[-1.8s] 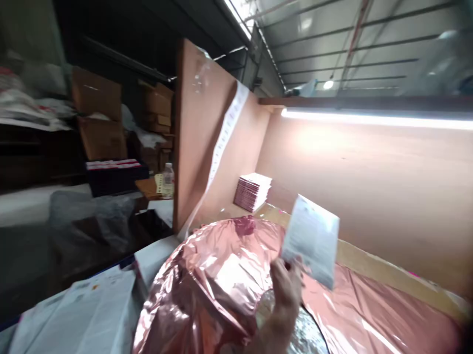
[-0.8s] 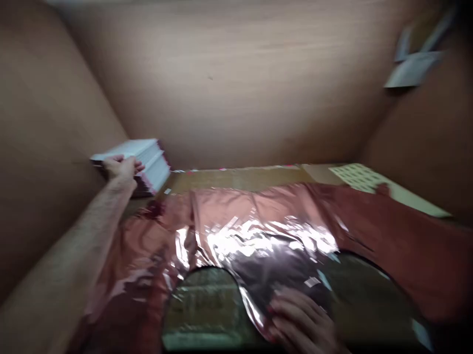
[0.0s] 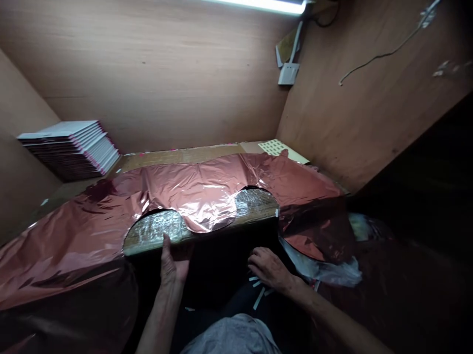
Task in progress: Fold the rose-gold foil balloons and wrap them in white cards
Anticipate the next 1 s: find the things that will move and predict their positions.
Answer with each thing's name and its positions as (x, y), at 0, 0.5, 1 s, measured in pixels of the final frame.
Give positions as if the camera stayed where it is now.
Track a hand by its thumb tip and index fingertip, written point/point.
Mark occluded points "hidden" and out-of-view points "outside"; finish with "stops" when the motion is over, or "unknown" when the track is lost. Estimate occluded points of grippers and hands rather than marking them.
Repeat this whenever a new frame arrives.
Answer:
right hand: (252, 266)/(251, 266) (248, 265)/(250, 267) (237, 306)/(235, 308)

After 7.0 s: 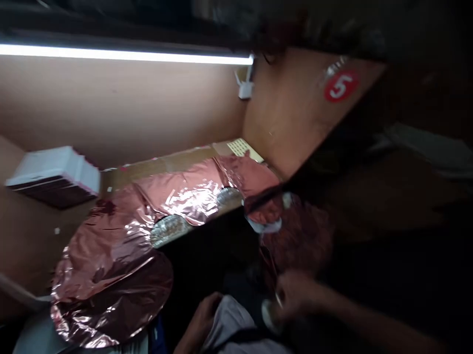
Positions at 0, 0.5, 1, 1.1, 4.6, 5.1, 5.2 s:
rose-gold foil balloon: (188, 194) (188, 194) (188, 194) (188, 194) (188, 194) (188, 194) (192, 203)
small white square clock: (271, 315) (280, 274) hidden hidden hidden hidden hidden
right hand: (270, 303)/(277, 302) (271, 259)/(278, 277) (268, 318)/(262, 311) (267, 316)/(257, 306) unknown

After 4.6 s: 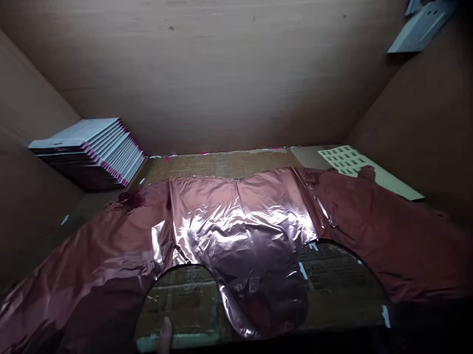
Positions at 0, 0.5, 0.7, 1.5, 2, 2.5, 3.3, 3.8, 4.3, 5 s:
rose-gold foil balloon: (244, 226) (244, 226) (244, 256) (238, 273) (244, 251) (247, 218) (260, 208) (266, 209) (264, 214) (258, 201)

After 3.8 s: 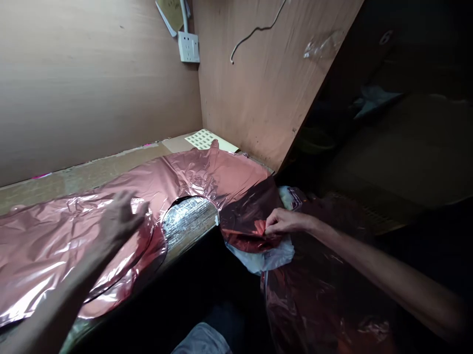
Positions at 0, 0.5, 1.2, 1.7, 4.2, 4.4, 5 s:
rose-gold foil balloon: (137, 206) (126, 212) (130, 203) (135, 214) hidden (188, 192) (150, 253)
left hand: (158, 202)/(149, 197) (265, 214)/(250, 217) (93, 233)/(85, 235) (70, 247)/(61, 231) (92, 302)/(79, 314) (154, 234)/(146, 202) (61, 328)/(98, 294)
right hand: (264, 232)/(269, 235) (255, 225)/(254, 212) (197, 231)/(190, 216) (131, 254)/(125, 239) unknown

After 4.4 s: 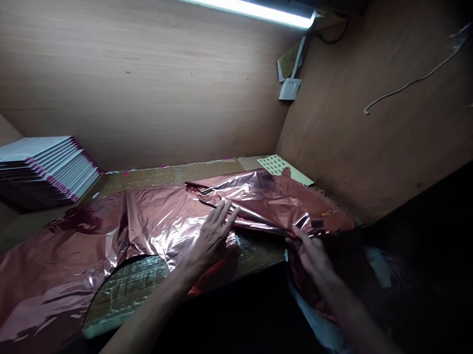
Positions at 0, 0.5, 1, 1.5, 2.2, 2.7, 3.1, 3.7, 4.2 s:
rose-gold foil balloon: (251, 208) (212, 254) (198, 227) (197, 214) (197, 204) (202, 203) (191, 204) (209, 269) (205, 248)
left hand: (234, 241)/(237, 211) (170, 286)/(189, 272) (193, 252)/(189, 222) (182, 230)/(181, 231) (181, 196)/(172, 201) (197, 196)/(190, 188) (161, 197)/(156, 189) (209, 297)/(227, 274) (192, 274)/(192, 256)
right hand: (289, 226)/(297, 233) (257, 276)/(249, 272) (242, 225)/(246, 232) (238, 204)/(237, 211) (228, 195)/(231, 199) (226, 192)/(229, 191) (218, 199)/(222, 199) (237, 273)/(230, 267) (218, 257)/(218, 262)

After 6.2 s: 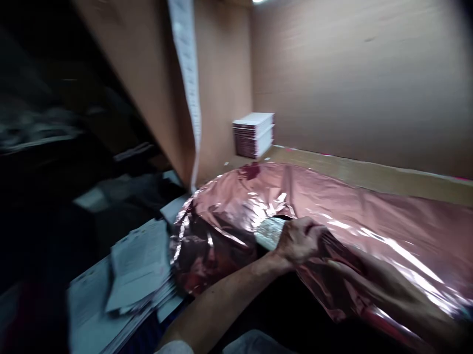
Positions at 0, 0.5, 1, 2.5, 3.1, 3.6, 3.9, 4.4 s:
rose-gold foil balloon: (340, 275) (322, 295) (298, 321) (402, 310) (375, 306) (356, 269) hidden hidden
white printed card sleeve: (139, 264) (126, 275) (250, 228) (414, 238) (405, 248) (408, 257) (408, 288) (385, 286)
left hand: (325, 231)/(325, 236) (123, 262)/(108, 266) (237, 209)/(229, 201) (386, 272)/(358, 250) (348, 238)/(400, 268) (346, 226)/(386, 264) (350, 235)/(335, 229) (368, 264)/(361, 238)

